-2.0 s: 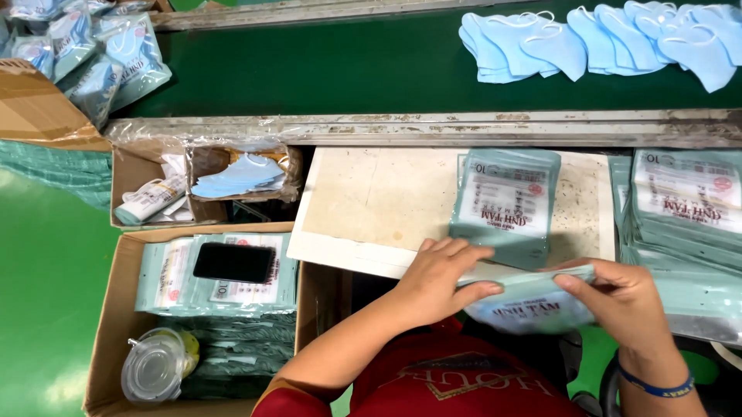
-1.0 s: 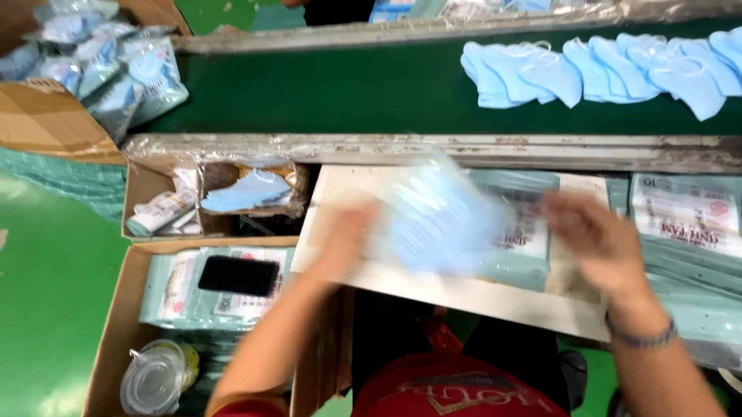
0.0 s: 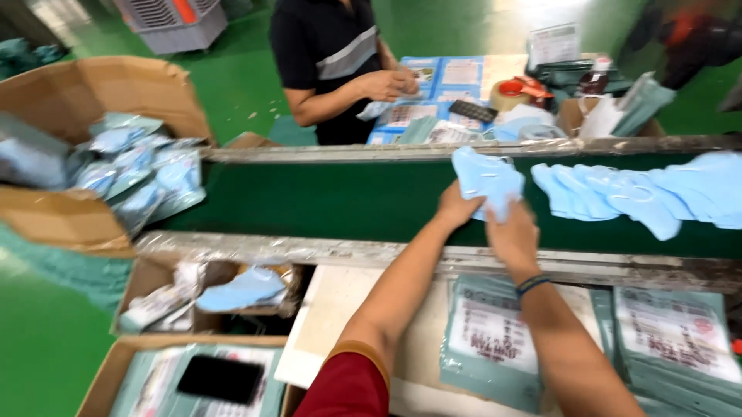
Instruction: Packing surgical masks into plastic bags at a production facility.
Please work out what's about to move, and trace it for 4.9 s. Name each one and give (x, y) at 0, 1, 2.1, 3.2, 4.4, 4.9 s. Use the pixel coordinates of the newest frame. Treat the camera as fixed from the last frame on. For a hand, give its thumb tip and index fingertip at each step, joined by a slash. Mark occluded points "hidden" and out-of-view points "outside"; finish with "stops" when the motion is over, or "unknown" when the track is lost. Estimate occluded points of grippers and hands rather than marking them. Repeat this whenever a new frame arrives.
stack of blue masks: (487, 182) (416, 340) (442, 347) (412, 374) outside (426, 362)
printed plastic mask bag: (489, 339) (489, 339) (489, 339) (489, 339) (485, 327) (475, 349)
left hand: (489, 202)/(478, 182) (420, 361)/(408, 316) (404, 369)/(391, 364) (395, 393)/(397, 361) outside/(464, 403) (432, 359)/(434, 347)
right hand: (490, 209)/(516, 194) (433, 356)/(429, 325) (437, 371)/(449, 337) (415, 413)/(416, 373) (478, 344)/(464, 338) (443, 368)/(442, 338)

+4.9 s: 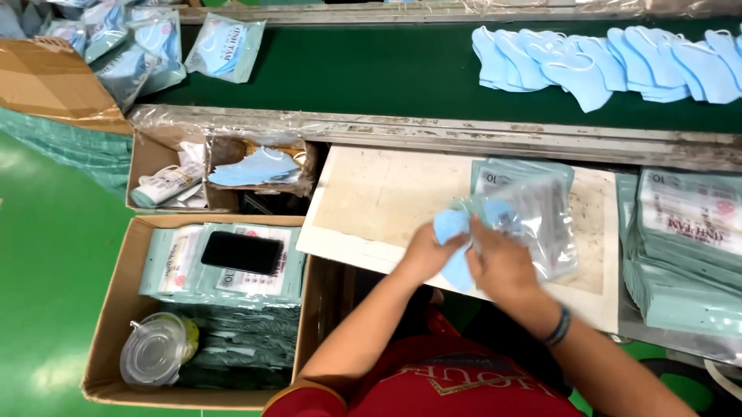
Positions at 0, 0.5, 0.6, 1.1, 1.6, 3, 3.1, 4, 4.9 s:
stack of blue masks: (464, 241) (470, 229) (491, 233) (508, 336) hidden hidden hidden hidden hidden
printed plastic mask bag: (524, 226) (510, 222) (514, 232) (502, 328) (513, 326) (254, 29) outside hidden hidden
stack of blue masks: hidden hidden hidden hidden hidden (539, 52) (539, 52) (540, 53) (429, 221)
left hand: (462, 241)/(463, 230) (467, 251)/(466, 237) (470, 252)/(474, 238) (498, 323)/(510, 322) (489, 338)/(489, 331) (243, 101)/(255, 114) (223, 93)/(234, 94) (527, 77)/(503, 53) (426, 257)/(417, 203)
right hand: (474, 249)/(474, 221) (470, 260)/(473, 225) (467, 264)/(471, 229) (496, 330)/(486, 251) (494, 324)/(485, 298) (558, 128)/(581, 100) (558, 95)/(592, 71) (562, 73)/(576, 61) (430, 255)/(440, 219)

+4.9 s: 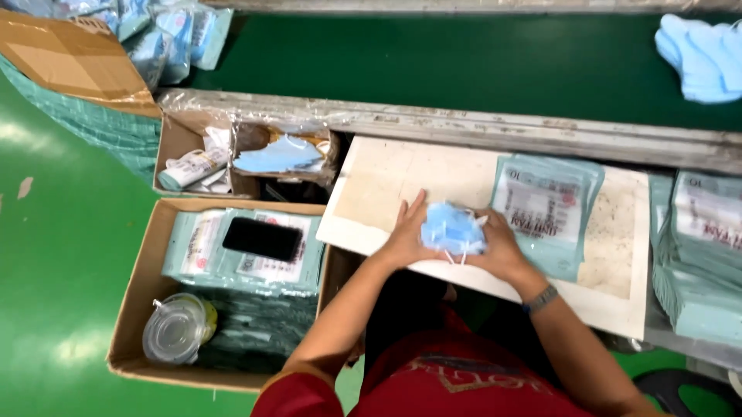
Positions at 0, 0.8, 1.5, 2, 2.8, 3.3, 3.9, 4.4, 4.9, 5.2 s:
stack of blue masks: (453, 229) (478, 298) (509, 339) (495, 285) (516, 270) hidden hidden hidden hidden hidden
printed plastic mask bag: (543, 213) (543, 213) (537, 226) (539, 241) (516, 274) (511, 295) (474, 259) hidden hidden hidden
stack of blue masks: hidden hidden hidden hidden hidden hidden hidden (576, 66) (540, 84) (559, 78)
left hand: (447, 265)/(440, 211) (448, 308)/(451, 264) (482, 333)/(509, 318) (477, 288)/(489, 272) (497, 285)/(509, 282) (507, 312)/(508, 297) (455, 231)/(459, 223) (400, 178)/(402, 174) (537, 91)/(503, 70) (545, 109)/(518, 62)
right hand: (451, 264)/(463, 228) (488, 279)/(485, 262) (543, 266)/(547, 263) (532, 252)/(519, 243) (497, 303)/(497, 266) (584, 245)/(587, 214) (614, 235)/(608, 229) (590, 102)/(626, 84) (528, 115)/(559, 97) (588, 109)/(608, 86)

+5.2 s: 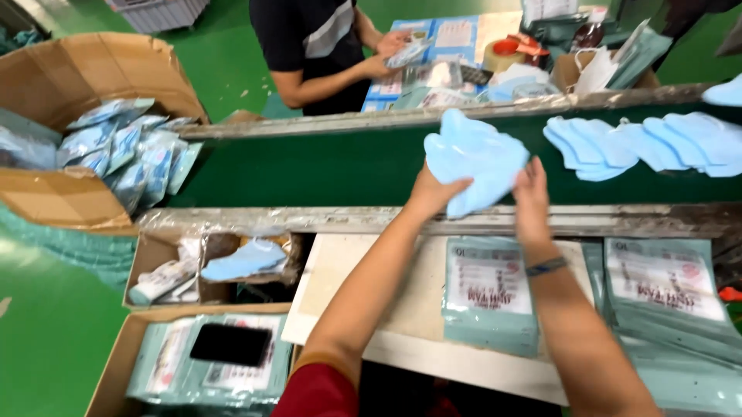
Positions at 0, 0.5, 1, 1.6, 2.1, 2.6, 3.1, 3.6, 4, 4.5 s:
stack of blue masks: (475, 162) (414, 308) (420, 315) (400, 320) (479, 397) (484, 400) (439, 343) (469, 326) hidden hidden
printed plastic mask bag: (489, 293) (489, 293) (489, 293) (489, 293) (493, 279) (493, 281) (489, 326) (468, 327) (477, 370) (478, 385)
left hand: (469, 187)/(443, 152) (403, 331)/(403, 276) (412, 329)/(407, 304) (397, 344)/(405, 330) (453, 391)/(460, 382) (459, 394)/(464, 382) (432, 342)/(437, 327) (449, 346)/(464, 339) (452, 370)/(453, 355) (461, 363)/(454, 356)
right hand: (503, 184)/(516, 165) (429, 332)/(424, 279) (432, 325)/(428, 316) (494, 327)/(487, 314) (503, 328)/(502, 323) (487, 317)/(477, 295) (472, 322)/(463, 307) (438, 372)/(435, 330) (473, 364)/(473, 350) (491, 362)/(496, 355)

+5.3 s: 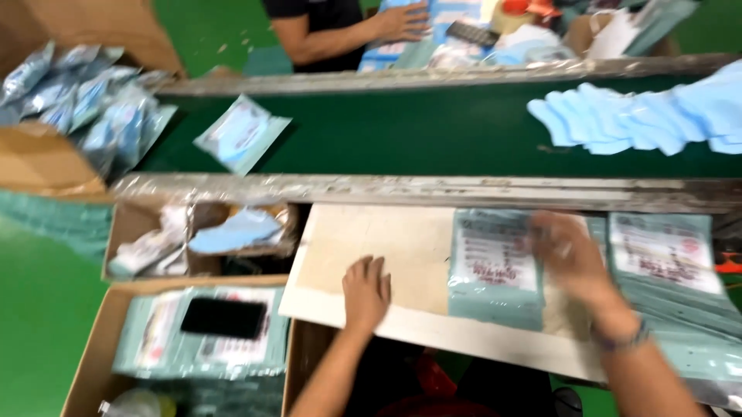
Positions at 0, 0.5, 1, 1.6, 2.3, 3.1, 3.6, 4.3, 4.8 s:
stack of blue masks: (603, 119) (600, 121) (493, 129) (416, 236) (401, 280) (423, 283) (417, 292) (486, 368) (457, 308)
left hand: (385, 276)/(381, 258) (402, 271)/(397, 253) (494, 144)/(458, 129) (416, 263)/(402, 209) (405, 313)/(391, 266) (417, 311)/(400, 273) (410, 300)/(410, 280) (466, 370)/(468, 356) (448, 311)/(456, 287)
right hand: (534, 244)/(540, 221) (611, 136)/(648, 135) (495, 165)/(509, 148) (444, 268)/(434, 226) (414, 308)/(415, 279) (427, 308)/(418, 288) (510, 298)/(503, 290) (507, 287)/(506, 278) (494, 279)/(482, 274)

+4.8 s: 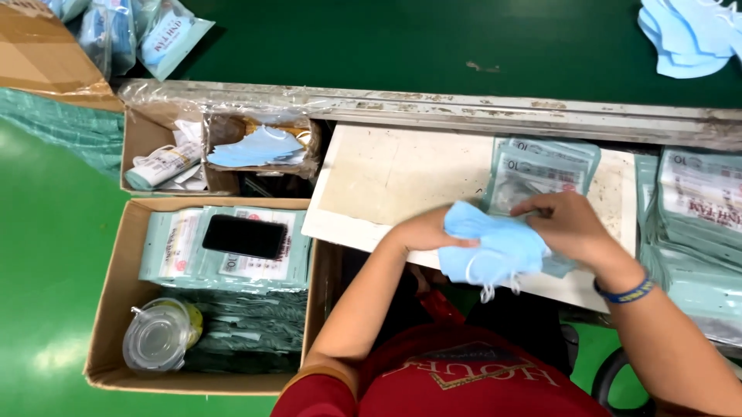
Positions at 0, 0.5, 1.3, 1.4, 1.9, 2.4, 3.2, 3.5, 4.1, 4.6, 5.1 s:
stack of blue masks: (493, 247) (483, 209) hidden hidden hidden hidden hidden hidden hidden hidden hidden
printed plastic mask bag: (536, 208) (513, 201) (516, 284) (515, 287) (412, 145) outside outside outside outside outside hidden
stack of blue masks: hidden hidden hidden hidden hidden (646, 26) (529, 30) (527, 27) (515, 97) (430, 194) (430, 221)
left hand: (477, 249)/(485, 225) (469, 230)/(482, 217) (495, 275)/(490, 252) (495, 273)/(487, 267) (342, 155)/(353, 150) (409, 199)/(405, 189) (418, 179)/(414, 169) (468, 30)/(440, 41) (500, 129)/(490, 76) (427, 223)/(425, 187) (425, 240)/(415, 197)
right hand: (530, 219)/(516, 213) (473, 243)/(477, 211) (509, 266)/(507, 259) (510, 269)/(510, 261) (636, 223)/(620, 233) (591, 165)/(591, 152) (510, 75)/(535, 53) (521, 57)/(567, 38) (536, 129)/(523, 102) (447, 228)/(457, 190) (434, 242)/(439, 204)

